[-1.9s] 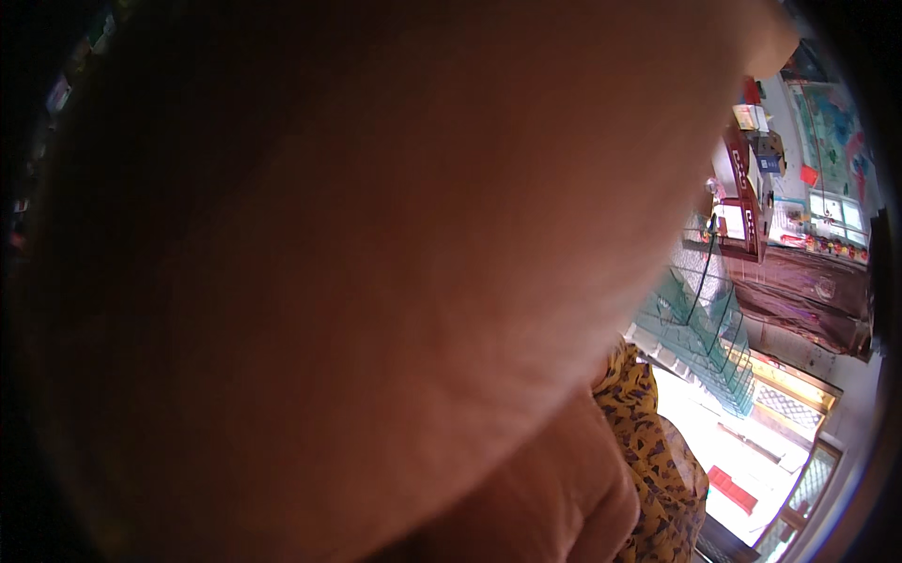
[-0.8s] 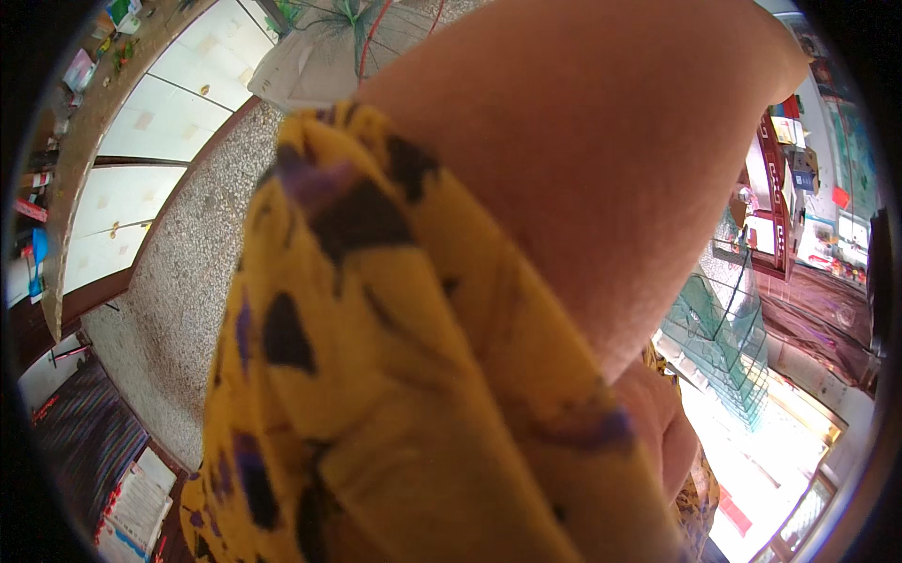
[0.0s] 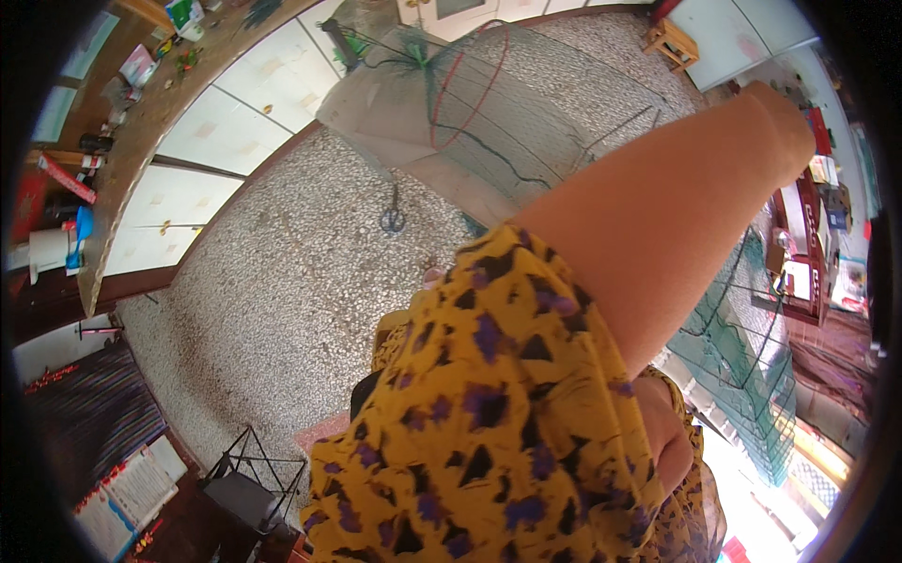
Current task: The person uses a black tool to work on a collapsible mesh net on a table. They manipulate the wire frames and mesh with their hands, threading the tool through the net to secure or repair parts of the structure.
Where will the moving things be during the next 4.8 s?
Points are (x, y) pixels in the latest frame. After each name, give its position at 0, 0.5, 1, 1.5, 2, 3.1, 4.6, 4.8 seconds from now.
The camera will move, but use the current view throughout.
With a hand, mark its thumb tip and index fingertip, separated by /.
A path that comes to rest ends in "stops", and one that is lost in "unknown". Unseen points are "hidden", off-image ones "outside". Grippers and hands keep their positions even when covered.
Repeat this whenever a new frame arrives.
long green mesh net trap: (712, 317) (712, 317) (712, 317) (712, 317) (712, 317) (674, 310) (625, 269) (625, 269)
black netting needle tool: hidden hidden hidden (641, 210) (802, 214) (597, 256) hidden (781, 337)
left hand: (768, 180)/(765, 168) (695, 131)/(698, 130) (666, 123)/(664, 128) (509, 66)/(512, 69) (651, 130)/(652, 120) (557, 219)/(550, 226) (554, 247)/(570, 233) (549, 222)/(553, 222)
right hand: (553, 444)/(536, 465) (610, 384)/(530, 323) (607, 290)/(620, 210) (642, 217)/(650, 204) (843, 206)/(827, 187) (601, 265)/(599, 258) unknown

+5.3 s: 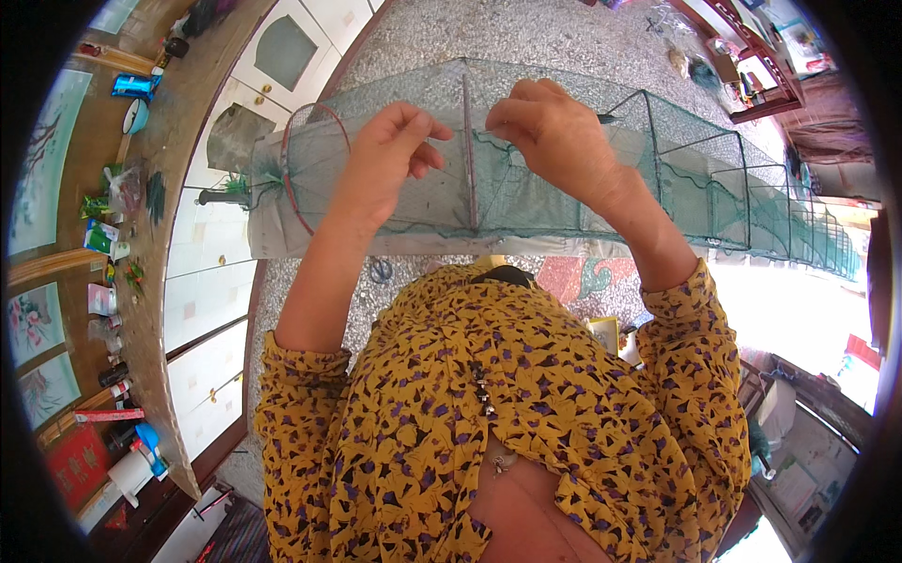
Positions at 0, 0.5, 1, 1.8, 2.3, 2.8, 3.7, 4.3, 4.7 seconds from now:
long green mesh net trap: (557, 190) (594, 157) (577, 169) (563, 177) (563, 177) (542, 190) (556, 173) stops
black netting needle tool: (599, 118) (512, 139) (542, 146) (676, 74) (598, 81) (494, 109) outside (664, 18) (513, 48)
left hand: (424, 117)/(431, 126) (432, 131)/(434, 144) (413, 156)/(423, 157) (462, 150)/(468, 144) (429, 87)/(435, 99) (420, 98)/(429, 108) (470, 126)/(472, 108) (431, 86)/(435, 96) (393, 81)/(400, 88)
right hand: (504, 129)/(500, 126) (484, 143)/(488, 128) (443, 158)/(453, 151) outside (498, 93)/(497, 92) (460, 110)/(463, 98) outside (631, 6)/(628, 8) (487, 61)/(483, 54)

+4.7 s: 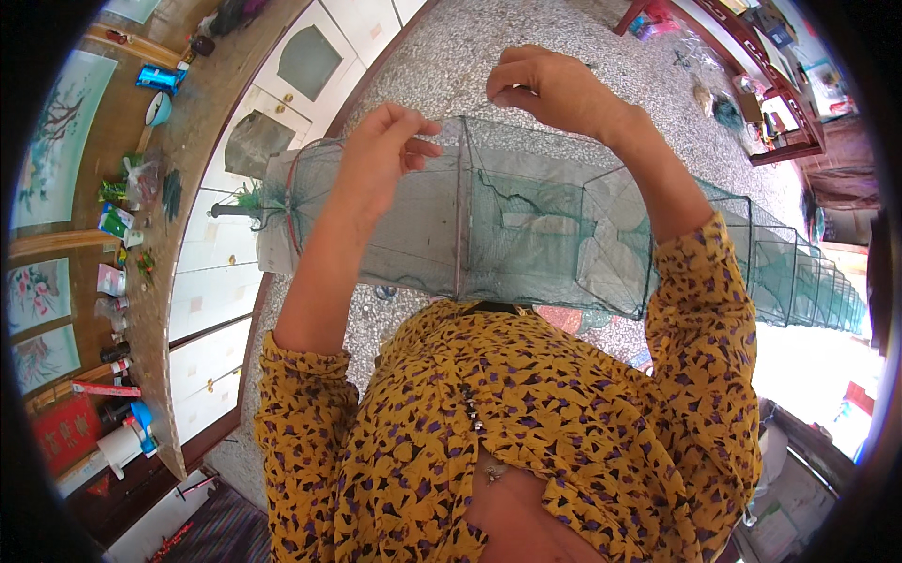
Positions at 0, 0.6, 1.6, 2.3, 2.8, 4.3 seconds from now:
black netting needle tool: (530, 90) (508, 95) (468, 125) (553, 23) (634, 56) outside
left hand: (414, 115)/(420, 121) (427, 131)/(432, 141) (416, 143)/(419, 150) (455, 111)/(451, 116) (437, 131)/(442, 122) (441, 140)/(450, 125)
right hand: (505, 101)/(501, 94) (485, 119)/(484, 109) (449, 150)/(448, 137) outside outside outside

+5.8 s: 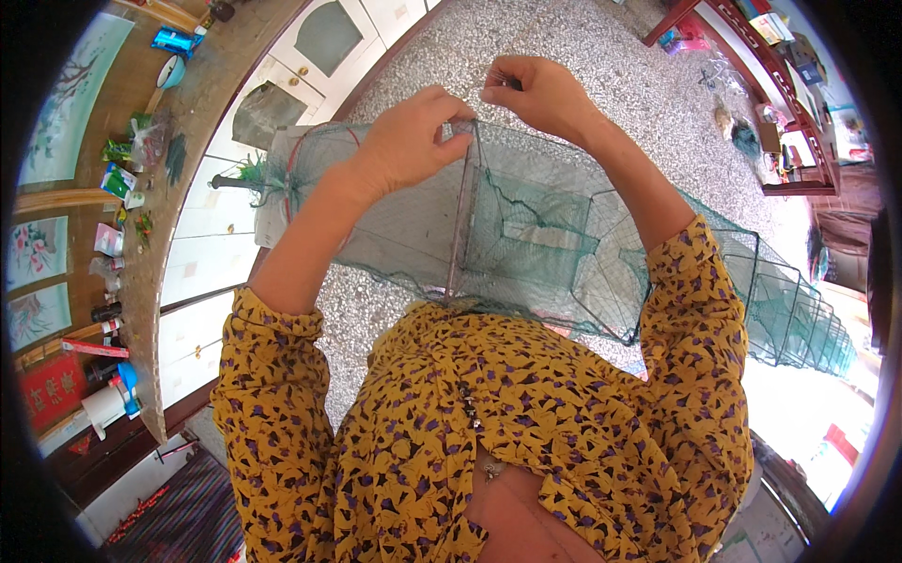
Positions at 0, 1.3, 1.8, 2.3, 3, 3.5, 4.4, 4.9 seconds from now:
long green mesh net trap: (557, 232) (551, 232) (550, 225) (548, 235) (546, 234) (540, 263) (571, 199) (584, 201)
black netting needle tool: (513, 84) (527, 77) (484, 50) (511, 51) (520, 52) (604, 155) (621, 102) (611, 133)
left hand: (463, 139)/(467, 118) (455, 134)/(466, 114) (452, 137)/(462, 113) (471, 118)/(473, 105) (476, 111)/(472, 118) (466, 137)/(465, 144) (491, 231)/(495, 233) (498, 246)/(499, 243)
right hand: (486, 95)/(494, 91) (502, 88)/(509, 84) (461, 64)/(469, 57) (484, 59)/(495, 54) (495, 62)/(506, 59) (547, 136)/(553, 146) (604, 88)/(610, 97) (616, 91)/(617, 94)

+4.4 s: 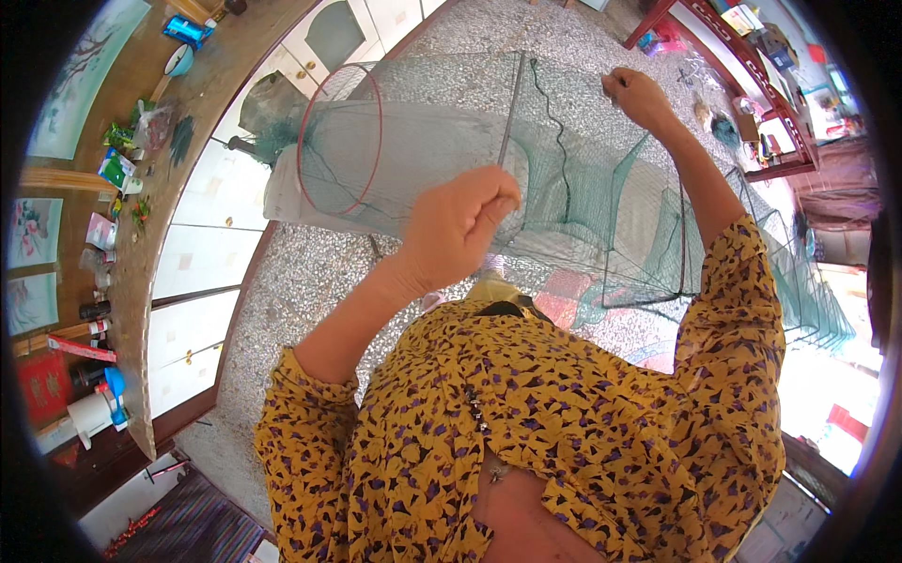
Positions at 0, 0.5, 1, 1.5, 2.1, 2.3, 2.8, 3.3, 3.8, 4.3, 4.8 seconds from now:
long green mesh net trap: (578, 176) (589, 181) (568, 205) (568, 205) (583, 195) (588, 190) (578, 195) stops
black netting needle tool: (617, 93) (610, 121) (599, 154) (586, 195) (620, 204) (635, 208) (688, 226) (644, 164) (665, 177) (588, 164) (509, 171)
left hand: (504, 200)/(509, 202) (505, 229)/(505, 226) (464, 174)/(468, 184) (457, 173)/(459, 181) (428, 180)/(433, 186) (427, 184)/(434, 185) (462, 189)/(461, 179) (445, 174)/(448, 178) (435, 145)/(440, 157) (442, 129)/(442, 140) (439, 145)/(439, 153)
right hand: (601, 79)/(607, 90) (613, 80)/(613, 84) (604, 158)/(579, 164) (510, 193)/(512, 190) (467, 204)/(473, 200) (441, 199)/(447, 196) (774, 166)/(760, 165) (646, 151)/(635, 139) (675, 144)/(664, 132) (507, 156)/(505, 152) (487, 165)/(490, 163)

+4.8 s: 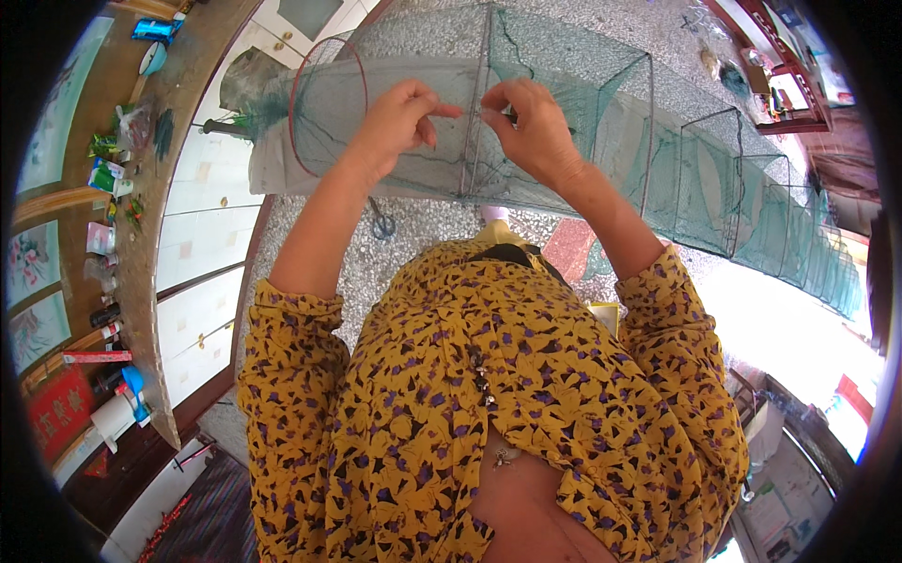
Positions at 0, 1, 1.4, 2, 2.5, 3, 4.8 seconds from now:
long green mesh net trap: (592, 129) (568, 140) (569, 130) (582, 145) stops
black netting needle tool: (513, 118) (478, 117) hidden hidden hidden (598, 99) outside
left hand: (433, 94)/(433, 103) (417, 116)/(428, 118) (420, 125)/(434, 126) (470, 122)/(468, 115) (422, 69)/(434, 79) (455, 68)/(460, 78) (477, 96)/(484, 95)
right hand: (488, 113)/(491, 110) (448, 116)/(450, 111) (453, 126)/(455, 124) unknown

